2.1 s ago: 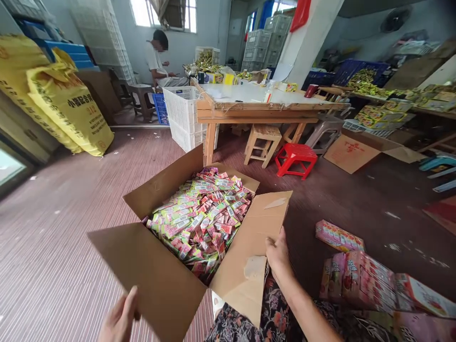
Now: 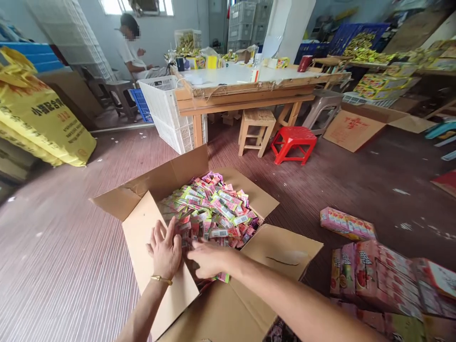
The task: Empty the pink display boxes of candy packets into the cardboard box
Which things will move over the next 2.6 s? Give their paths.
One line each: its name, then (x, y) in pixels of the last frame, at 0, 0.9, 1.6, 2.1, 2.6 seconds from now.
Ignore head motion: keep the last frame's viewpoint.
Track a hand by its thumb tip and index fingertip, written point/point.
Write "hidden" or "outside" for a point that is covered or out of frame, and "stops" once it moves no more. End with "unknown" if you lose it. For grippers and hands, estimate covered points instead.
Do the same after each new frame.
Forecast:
brown cardboard box: (207, 252) (203, 240) (205, 232) (203, 247) (204, 249)
pile of candy packets: (210, 220) (213, 217) (174, 216) stops
left hand: (176, 233)/(174, 218) (202, 217)/(200, 209) (197, 215)/(196, 206) (204, 224)/(203, 212) (207, 239)/(205, 218)
right hand: (195, 273)/(186, 261) (215, 203)/(213, 194) (276, 183)/(256, 189) (214, 260)/(214, 231) (219, 271)/(214, 231)

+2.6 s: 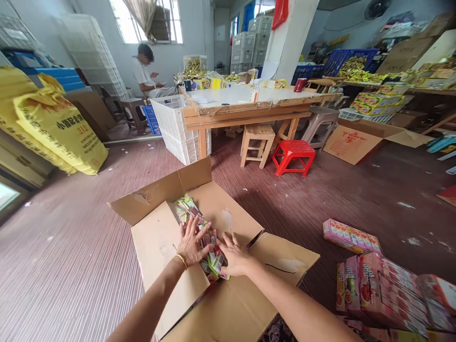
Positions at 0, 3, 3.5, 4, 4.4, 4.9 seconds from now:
brown cardboard box: (207, 255) (187, 232) (187, 244) (185, 260) (187, 260) (194, 239)
right hand: (221, 276)/(216, 238) (201, 262)/(200, 235) (212, 284)/(199, 253) (209, 286)/(204, 252) (199, 276)/(200, 244) (199, 274)/(198, 247)

